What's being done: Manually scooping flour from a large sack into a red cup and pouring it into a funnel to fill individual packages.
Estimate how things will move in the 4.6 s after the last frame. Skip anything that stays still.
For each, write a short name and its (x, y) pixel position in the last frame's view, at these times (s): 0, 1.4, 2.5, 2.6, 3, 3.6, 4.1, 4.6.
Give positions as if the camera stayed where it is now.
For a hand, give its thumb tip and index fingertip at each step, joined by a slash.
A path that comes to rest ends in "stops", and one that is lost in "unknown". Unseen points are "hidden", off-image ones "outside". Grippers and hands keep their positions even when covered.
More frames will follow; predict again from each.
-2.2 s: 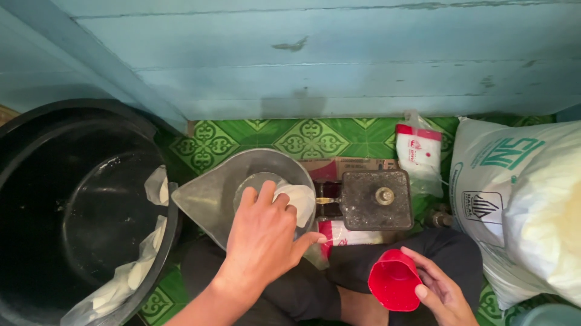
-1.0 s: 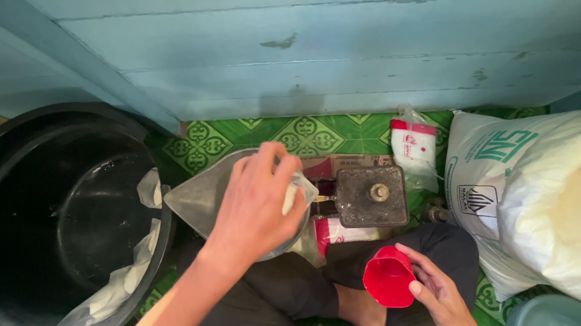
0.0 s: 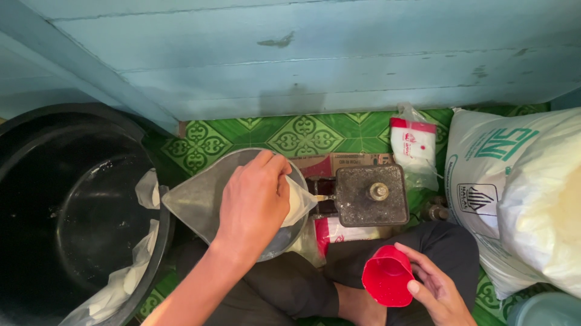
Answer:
red plastic cup: (389, 276) (387, 275) (475, 273) (499, 279) outside outside (578, 141) (559, 186)
left hand: (280, 180)/(285, 175) (307, 245)/(306, 233) (393, 261)/(392, 234) (396, 259)/(396, 236) (392, 257)/(395, 233) stops
right hand: (408, 285)/(399, 249) (405, 284)/(396, 248) (511, 287)/(472, 238) (548, 296)/(490, 244) outside outside (545, 164)/outside (561, 220)/(570, 176)

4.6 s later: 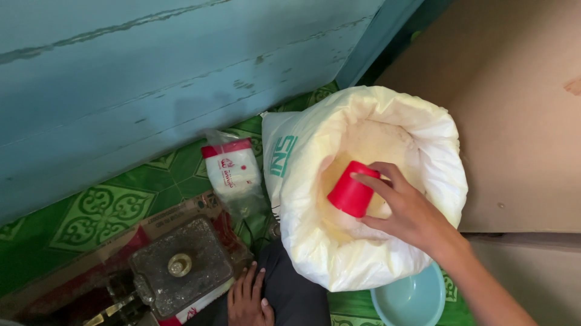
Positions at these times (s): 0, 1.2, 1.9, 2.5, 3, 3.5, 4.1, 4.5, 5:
red plastic cup: (353, 189) (348, 174) (346, 211) (349, 189) (385, 161) (387, 158) (383, 154) (369, 147) (361, 152)
right hand: (365, 222)/(356, 178) (353, 206)/(349, 161) (346, 241)/(349, 194) (349, 218)/(352, 175) (383, 191)/(396, 139) (383, 188)/(389, 148) (378, 183)/(394, 135) (360, 171)/(372, 132) (349, 173)/(360, 133)

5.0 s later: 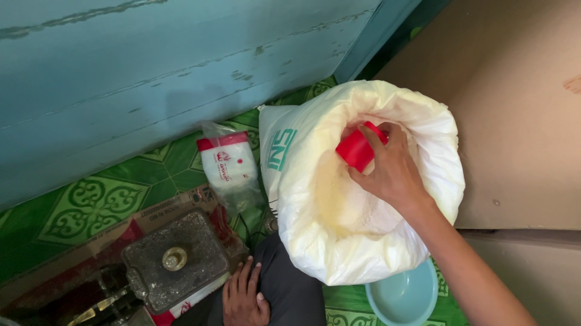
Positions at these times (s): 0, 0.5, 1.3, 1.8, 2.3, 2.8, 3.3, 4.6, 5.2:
red plastic cup: (360, 147) (356, 155) (378, 171) (381, 170) (376, 176) (374, 180) (366, 192) outside outside
left hand: (263, 291)/(258, 264) (262, 290)/(258, 263) (263, 291)/(258, 263) (263, 291)/(258, 263) (263, 291)/(259, 264) (264, 292)/(259, 264) (266, 290)/(262, 264) outside/(268, 308) outside/(263, 317)
right hand: (348, 167)/(361, 127) (349, 176)/(363, 136) (385, 177)/(385, 148) (390, 175)/(389, 148) (394, 179)/(382, 155) (393, 178)/(377, 157) (388, 190)/(369, 166) outside/(1, 319) outside

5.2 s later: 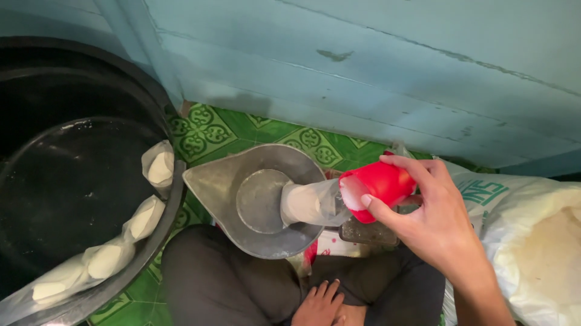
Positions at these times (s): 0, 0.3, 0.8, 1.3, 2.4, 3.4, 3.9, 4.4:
left hand: (342, 315)/(339, 292) (344, 317)/(339, 294) (346, 277)/(350, 275) (337, 233)/(341, 216) (338, 234)/(342, 223) stops
right hand: (371, 204)/(386, 161) (370, 205)/(387, 165) (370, 207)/(385, 166) (364, 209)/(375, 167) (346, 204)/(374, 165) (346, 208)/(373, 165) (346, 207)/(375, 164) (348, 206)/(377, 161)

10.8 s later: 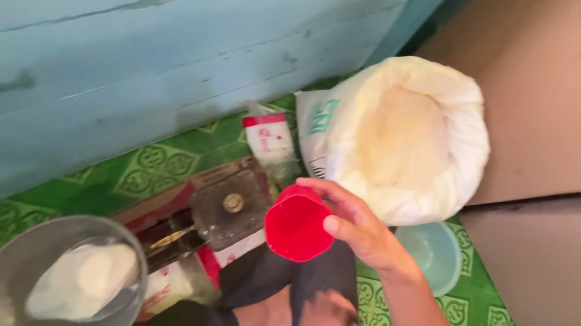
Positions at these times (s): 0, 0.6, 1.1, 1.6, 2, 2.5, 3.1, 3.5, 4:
red plastic cup: (300, 224) (469, 122) (448, 103) (418, 120) (408, 135) (425, 123) (442, 125) (446, 130) (415, 126)
left hand: (348, 312)/(342, 293) (327, 241)/(315, 215) (320, 244)/(307, 225) (322, 246)/(308, 227) (324, 244)/(311, 225) stops
right hand: (327, 223)/(303, 183) (470, 141)/(491, 101) (434, 130)/(456, 88) (408, 137)/(416, 110) (402, 142)/(406, 127) (426, 133)/(430, 108) (443, 143)/(449, 108) (447, 147)/(455, 113) (413, 147)/(418, 115)

